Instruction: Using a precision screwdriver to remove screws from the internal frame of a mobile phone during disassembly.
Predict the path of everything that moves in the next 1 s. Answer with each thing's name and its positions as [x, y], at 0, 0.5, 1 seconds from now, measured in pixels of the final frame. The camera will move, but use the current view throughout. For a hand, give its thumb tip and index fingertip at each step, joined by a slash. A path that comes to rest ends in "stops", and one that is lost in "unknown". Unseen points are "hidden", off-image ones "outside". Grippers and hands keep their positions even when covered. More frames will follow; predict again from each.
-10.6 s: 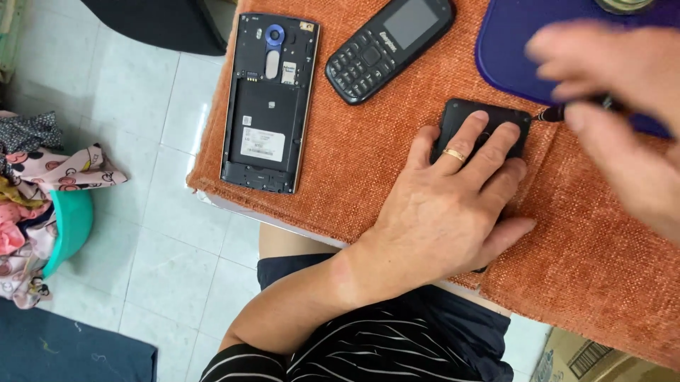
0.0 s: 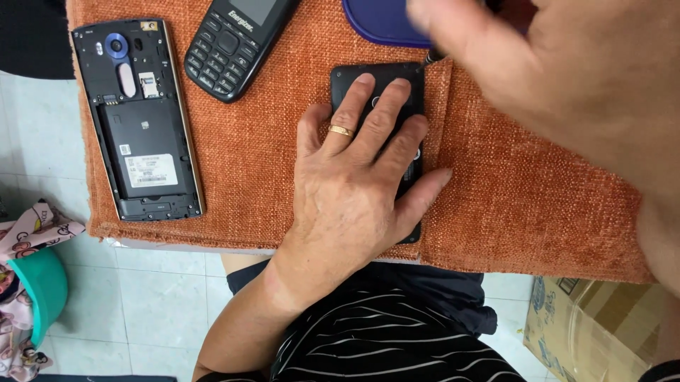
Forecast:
left hand: [453, 167]/[421, 121] [451, 167]/[418, 123] [430, 186]/[425, 137]

